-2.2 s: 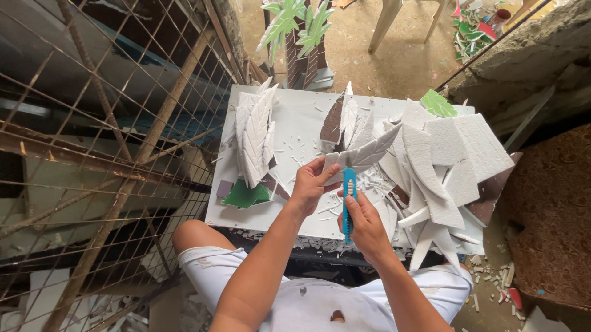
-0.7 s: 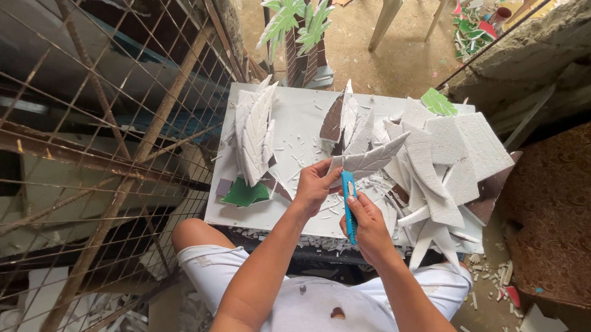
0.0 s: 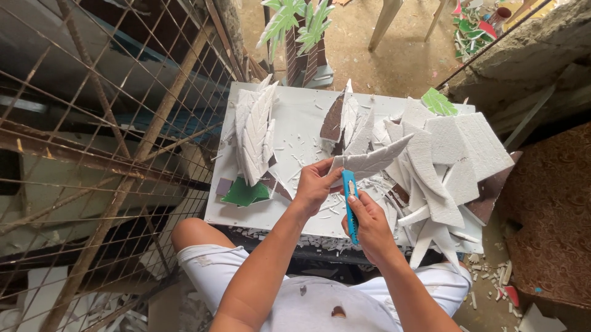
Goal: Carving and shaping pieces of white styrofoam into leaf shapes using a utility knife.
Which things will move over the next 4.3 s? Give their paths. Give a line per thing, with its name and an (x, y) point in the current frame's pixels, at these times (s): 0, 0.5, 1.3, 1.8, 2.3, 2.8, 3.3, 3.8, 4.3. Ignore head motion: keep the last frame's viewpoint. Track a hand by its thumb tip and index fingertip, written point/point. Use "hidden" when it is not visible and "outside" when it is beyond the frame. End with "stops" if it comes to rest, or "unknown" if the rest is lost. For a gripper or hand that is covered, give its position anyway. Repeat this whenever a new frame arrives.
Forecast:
blue utility knife: (350, 196) (349, 192) (402, 171) (401, 175) (392, 182) (392, 181) (392, 181) (355, 202) (353, 201)
curved carved styrofoam leaf: (371, 161) (377, 169) (368, 175) (363, 181) (364, 177) (366, 178) (347, 166) stops
left hand: (348, 168)/(344, 158) (350, 172)/(347, 164) (346, 165)/(348, 162) (342, 173)/(342, 170) (357, 184)/(350, 179) (347, 178)/(344, 159) (348, 170)/(342, 163) stops
right hand: (351, 196)/(340, 192) (349, 190)/(338, 188) (376, 177)/(391, 176) (376, 181)/(390, 181) (386, 187)/(384, 185) (384, 185)/(385, 181) (385, 189)/(380, 186) (356, 206)/(350, 199) (353, 203)/(348, 204)

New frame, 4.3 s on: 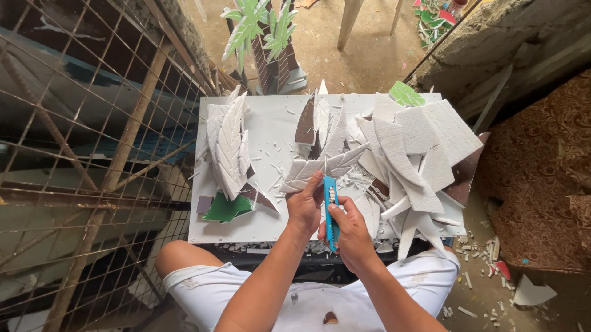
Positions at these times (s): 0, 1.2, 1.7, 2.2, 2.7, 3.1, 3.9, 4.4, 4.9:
blue utility knife: (331, 203) (325, 196) (323, 193) (321, 194) (363, 170) (350, 173) (334, 201) stops
curved carved styrofoam leaf: (325, 169) (325, 166) (326, 167) (327, 167) (317, 165) (313, 172) (304, 168) stops
left hand: (322, 173)/(314, 169) (324, 177)/(321, 181) (326, 180)/(325, 186) (328, 176)/(330, 188) (319, 169)/(311, 167) (331, 174)/(324, 173) (321, 168)/(310, 161) (325, 172)/(316, 166) (326, 171)/(320, 169)
right hand: (331, 205)/(326, 206) (324, 198)/(322, 195) (323, 193)/(321, 191) (321, 194)/(319, 192) (363, 174)/(363, 169) (349, 176)/(348, 167) (335, 202)/(330, 199) stops

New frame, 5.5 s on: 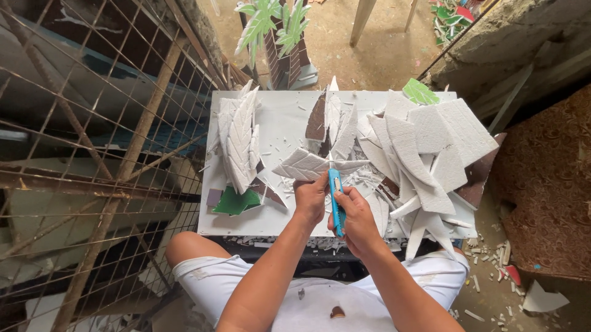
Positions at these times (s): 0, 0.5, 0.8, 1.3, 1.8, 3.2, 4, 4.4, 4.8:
blue utility knife: (336, 194) (362, 182) (378, 169) (373, 174) (355, 200) (355, 200) (350, 200) stops
curved carved styrofoam leaf: (318, 167) (311, 165) (316, 166) (314, 174) (302, 168) (298, 169) (296, 169) (300, 168) (301, 166)
left hand: (335, 171)/(329, 170) (332, 170)/(324, 166) (336, 169)/(328, 171) (350, 178)/(343, 172) (335, 168)/(331, 166) (335, 172)/(324, 162) (335, 170)/(324, 162) (339, 174)/(328, 167) (336, 172)/(328, 166)
right hand: (336, 194)/(333, 194) (361, 184)/(363, 181) (364, 166)/(369, 167) (360, 171)/(361, 177) (356, 204)/(350, 201) (357, 202)/(349, 195) (351, 203)/(344, 197) stops

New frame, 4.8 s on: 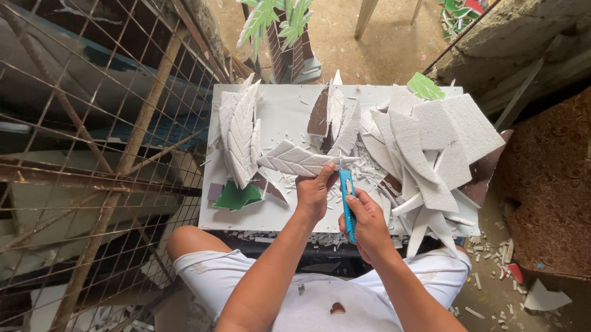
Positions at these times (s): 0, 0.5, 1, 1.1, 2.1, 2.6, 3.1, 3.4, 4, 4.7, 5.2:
blue utility knife: (347, 195) (341, 191) (371, 192) (369, 193) (363, 181) (311, 127) (312, 133) (319, 136) (369, 202) (383, 195) (338, 200)
curved carved styrofoam leaf: (302, 161) (304, 162) (288, 156) (268, 151) (240, 129) stops
brown-backed carved styrofoam leaf: (319, 114) (319, 114) (319, 114) (319, 114) (319, 114) (319, 114) (315, 109) (316, 111) (329, 167) (323, 176) (342, 175)
left hand: (338, 168)/(330, 162) (338, 170)/(335, 169) (319, 164)/(309, 159) (299, 157)/(287, 156) (239, 159)/(232, 168) unknown
right hand: (348, 198)/(341, 191) (342, 193)/(335, 188) (369, 199)/(370, 191) (363, 206)/(366, 197) (352, 193)/(354, 194) (324, 140)/(318, 126) (326, 141)/(321, 132) (329, 144)/(326, 131) (358, 197)/(360, 197) (381, 199)/(377, 187) (341, 210)/(343, 182)

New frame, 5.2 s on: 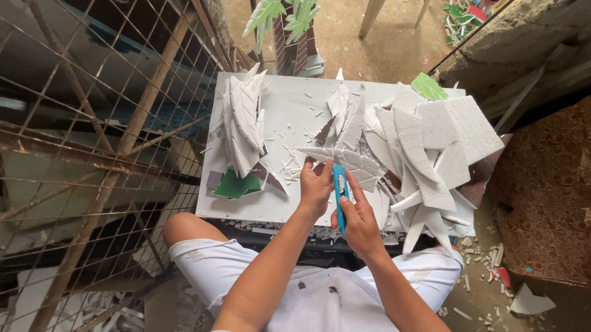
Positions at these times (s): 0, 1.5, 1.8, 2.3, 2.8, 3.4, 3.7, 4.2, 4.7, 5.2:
blue utility knife: (340, 189) (340, 188) (340, 187) (336, 182) (332, 182) (332, 183) (331, 182) (330, 180) (329, 180) (321, 180)
brown-backed carved styrofoam leaf: (345, 164) (349, 164) (352, 166) (352, 166) (352, 165) (351, 165) (352, 165) stops
left hand: (332, 160)/(325, 158) (342, 164)/(327, 160) (343, 165)/(328, 158) (343, 166)/(329, 159) (343, 165)/(329, 159) (342, 162)/(329, 159) (344, 168)/(330, 161) (348, 169)/(333, 162) (348, 167)/(337, 168) (340, 168)/(340, 162)
right hand: (342, 198)/(345, 171) (341, 194)/(342, 170) (341, 192)/(343, 168) (338, 187)/(340, 164) (333, 186)/(335, 163) (334, 188)/(335, 164) (332, 185)/(334, 163) (331, 184)/(333, 163) (330, 184)/(333, 163) (323, 184)/(326, 161)

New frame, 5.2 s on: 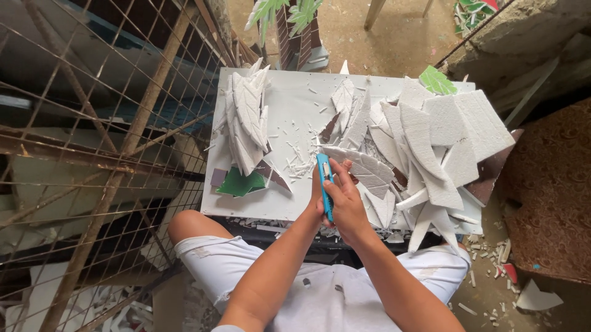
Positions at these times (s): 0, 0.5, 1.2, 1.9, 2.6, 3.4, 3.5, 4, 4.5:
blue utility knife: (325, 179) (336, 176) (398, 168) (401, 168) (364, 183) (354, 188) (353, 188) (354, 187) (349, 184)
brown-backed carved styrofoam leaf: (360, 165) (355, 163) (354, 166) (356, 166) (349, 158) (350, 161) stops
left hand: (345, 165)/(344, 158) (346, 158)/(337, 157) (336, 147)/(332, 148) (329, 149)/(326, 147) (344, 157)/(338, 150) (344, 159)/(338, 153) stops
right hand: (326, 182)/(330, 160) (335, 183)/(338, 166) (374, 179)/(391, 171) (379, 178)/(396, 169) (367, 192)/(362, 184) (354, 193)/(351, 183) (354, 193)/(351, 183) (354, 191)/(351, 182) (351, 188)/(347, 179)

